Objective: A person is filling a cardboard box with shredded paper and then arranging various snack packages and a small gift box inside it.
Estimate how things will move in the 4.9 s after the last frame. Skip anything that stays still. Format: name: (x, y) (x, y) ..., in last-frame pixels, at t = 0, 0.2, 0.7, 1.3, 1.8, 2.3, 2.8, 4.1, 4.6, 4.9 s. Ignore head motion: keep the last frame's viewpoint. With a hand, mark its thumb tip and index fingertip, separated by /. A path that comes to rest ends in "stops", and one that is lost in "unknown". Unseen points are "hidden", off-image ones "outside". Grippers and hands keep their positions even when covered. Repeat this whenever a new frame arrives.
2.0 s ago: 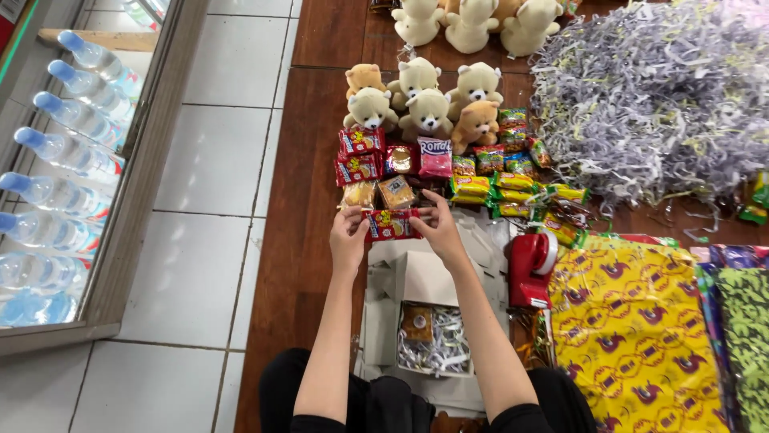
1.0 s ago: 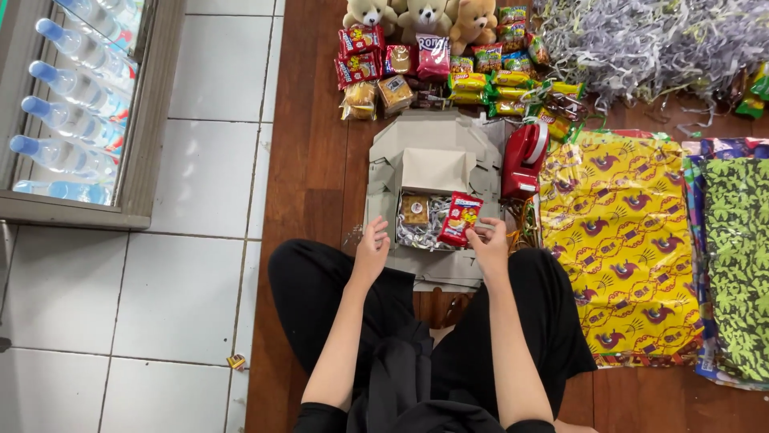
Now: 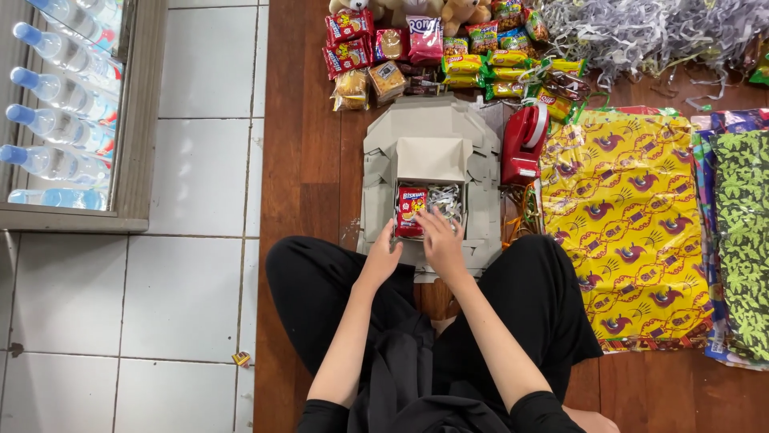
small cardboard gift box with green floral lid: (430, 198) (429, 201) (431, 198) (430, 188) (431, 174) stops
red Biskuat biscuit packet: (411, 212) (417, 196) (417, 196) (417, 196) (417, 196) (417, 196) (417, 196) (417, 196) (417, 196) (419, 182)
yellow and green Siip snack packet: (463, 65) (463, 65) (463, 65) (463, 65) (463, 65) (463, 65) (458, 61) (453, 187) (443, 181) (443, 184)
left hand: (402, 243)/(391, 219) (397, 226)/(387, 214) (407, 222)/(400, 204) (418, 223)/(412, 199) (409, 210)/(408, 189) (454, 104)/(463, 92) (449, 81)/(445, 62) (425, 214)/(438, 202) (423, 216)/(436, 207) (423, 210)/(438, 201)
right hand: (427, 234)/(413, 219) (465, 222)/(471, 202) (463, 229)/(462, 213) (475, 220)/(472, 198) (473, 199)/(473, 184) (495, 99)/(489, 85) (466, 78)/(468, 57) (447, 200)/(468, 186) (440, 197)/(445, 190) (457, 190)/(456, 183)

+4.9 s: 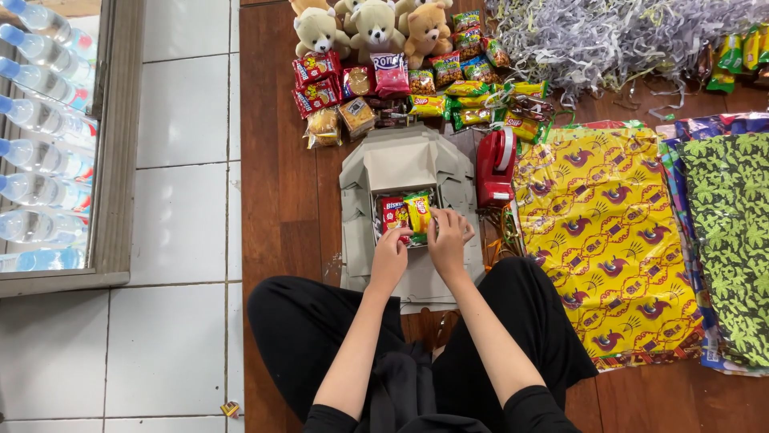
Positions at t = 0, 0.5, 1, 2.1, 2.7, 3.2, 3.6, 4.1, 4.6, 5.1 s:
thin brown chocolate bar: hidden hidden hidden hidden (394, 120) (406, 123) (435, 187) (431, 211) stops
left hand: (399, 244)/(413, 233) (384, 248)/(372, 220) (382, 249)/(372, 218) (367, 150)/(377, 139) (366, 146)/(375, 135) (359, 163)/(369, 148) (393, 230)/(407, 217) (410, 246)/(418, 233) (379, 248)/(382, 223) (382, 266)/(370, 237)
right hand: (432, 220)/(430, 213) (440, 228)/(444, 212) (441, 228)/(445, 215) (423, 139)/(411, 136) (409, 135)/(404, 135) (420, 146)/(415, 140) (451, 211)/(441, 196) (430, 243)/(431, 219) (438, 244)/(435, 223) (443, 245)/(448, 227)

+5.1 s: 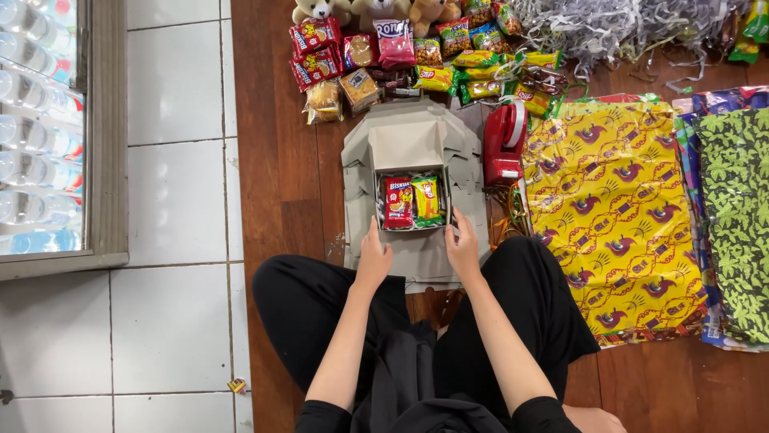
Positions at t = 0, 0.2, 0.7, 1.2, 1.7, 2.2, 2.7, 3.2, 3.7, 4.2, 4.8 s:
small cardboard gift box with green floral lid: (411, 186) (411, 186) (410, 187) (406, 186) (410, 193) (412, 204) stops
dark red packet with round cracker picture: (359, 51) (359, 51) (359, 51) (359, 51) (359, 51) (359, 51) (359, 51) (359, 51) (359, 51) (355, 41) (350, 29)
left hand: (388, 248)/(374, 218) (385, 250)/(375, 220) (384, 248)/(377, 220) (379, 248)/(376, 219) (381, 246)/(380, 225) (383, 243)/(380, 242) (383, 244)/(378, 242) (384, 244)/(377, 244) (343, 113)/(347, 102) (333, 91)/(335, 73) (335, 93)/(334, 74)
right hand: (449, 226)/(454, 207) (449, 222)/(454, 207) (451, 219)/(453, 210) (448, 219)/(449, 213) (451, 226)/(452, 217) (452, 237)/(453, 226) (452, 231)/(455, 223) (450, 190)/(443, 180) (384, 87)/(373, 74) (352, 73)/(349, 73) (373, 45)/(342, 46)

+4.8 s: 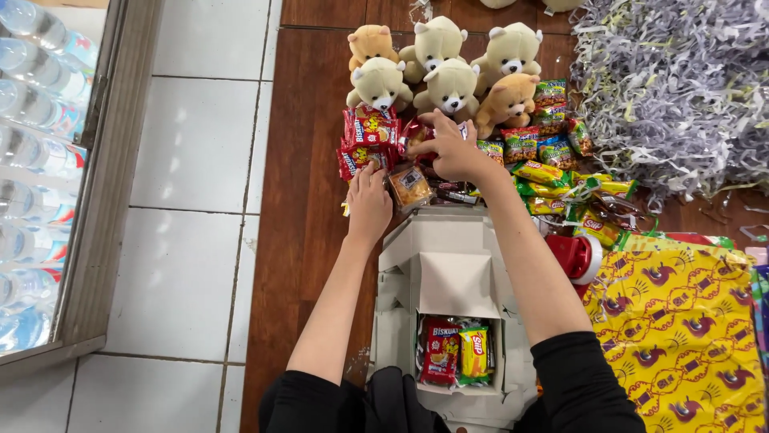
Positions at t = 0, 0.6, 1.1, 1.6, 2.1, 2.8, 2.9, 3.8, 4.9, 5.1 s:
red Biskuat biscuit packet: (440, 351) (440, 351) (440, 351) hidden hidden hidden hidden hidden (458, 385) (460, 392)
yellow and green Siip snack packet: (473, 355) (473, 355) (473, 355) (473, 355) (473, 355) (473, 355) (473, 355) (483, 347) (468, 339) (464, 335)
dark red packet with round cracker picture: (417, 138) (505, 298) (507, 364) (446, 349) (437, 344) (439, 343) (439, 343) (433, 341) (465, 305) (465, 305)
left hand: (383, 195)/(385, 173) (444, 339)/(454, 323) (459, 402)/(461, 386) (443, 379)/(432, 366) (433, 374)/(423, 363) (438, 378)/(429, 365) (439, 378)/(430, 366) (429, 378)/(423, 367) (426, 389)/(440, 374) (417, 393)/(429, 369)
right hand: (442, 162)/(406, 156) (522, 311)/(533, 277) (530, 381)/(545, 361) (517, 366)/(516, 362) (492, 373)/(500, 363) (542, 358)/(534, 351) (519, 350)/(506, 343) (477, 365)/(503, 332) (459, 355)/(485, 340) (459, 353)/(483, 341)

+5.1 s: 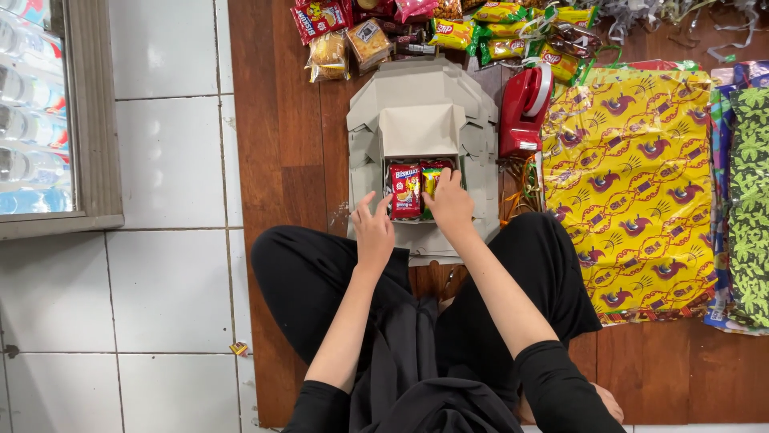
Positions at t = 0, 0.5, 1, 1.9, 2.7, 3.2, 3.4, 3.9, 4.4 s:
small cardboard gift box with green floral lid: (421, 174) (421, 174) (421, 174) (419, 178) (427, 192) (429, 191) (424, 188) (425, 186) (429, 196)
red Biskuat biscuit packet: (405, 190) (404, 217) stops
yellow and green Siip snack packet: (431, 184) (432, 187) (431, 196) (447, 196) stops
left hand: (383, 220)/(391, 198) (414, 224)/(408, 201) (396, 224)/(390, 202) (385, 215)/(376, 204) (396, 232)/(392, 223) (400, 232)/(390, 222) (397, 229)/(385, 221) (396, 228)/(377, 217) (373, 196)/(384, 161)
right hand: (425, 194)/(445, 182) (429, 192)/(447, 177) (428, 191)/(435, 169) (457, 216)/(459, 208) (466, 235)/(471, 219) (402, 184)/(394, 182) (384, 167)/(377, 168) (409, 192)/(404, 199) (408, 212)/(390, 188)

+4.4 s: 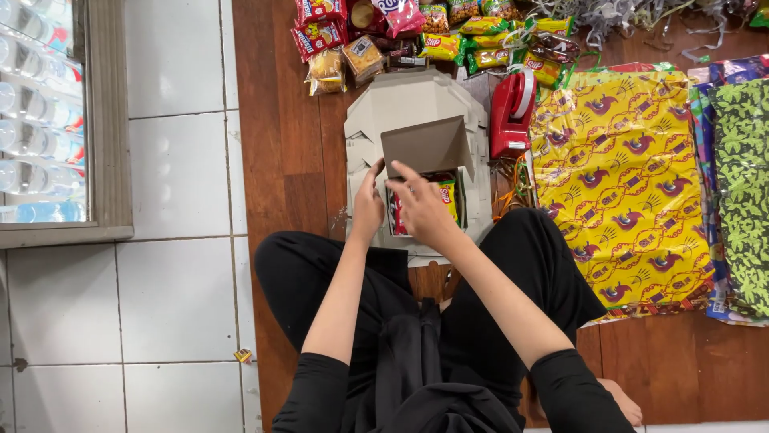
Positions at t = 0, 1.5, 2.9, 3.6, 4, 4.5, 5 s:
left hand: (373, 194)/(382, 160) (385, 207)/(386, 204) (407, 216)/(386, 190) (395, 213)/(388, 207) (390, 210)/(385, 201) (387, 203)/(384, 190) (386, 201)/(382, 191)
right hand: (406, 205)/(387, 182) (400, 234)/(389, 220) (463, 207)/(470, 203) (459, 201)/(462, 192) (454, 202)/(460, 191) (456, 193)/(459, 185) (455, 193)/(456, 189)

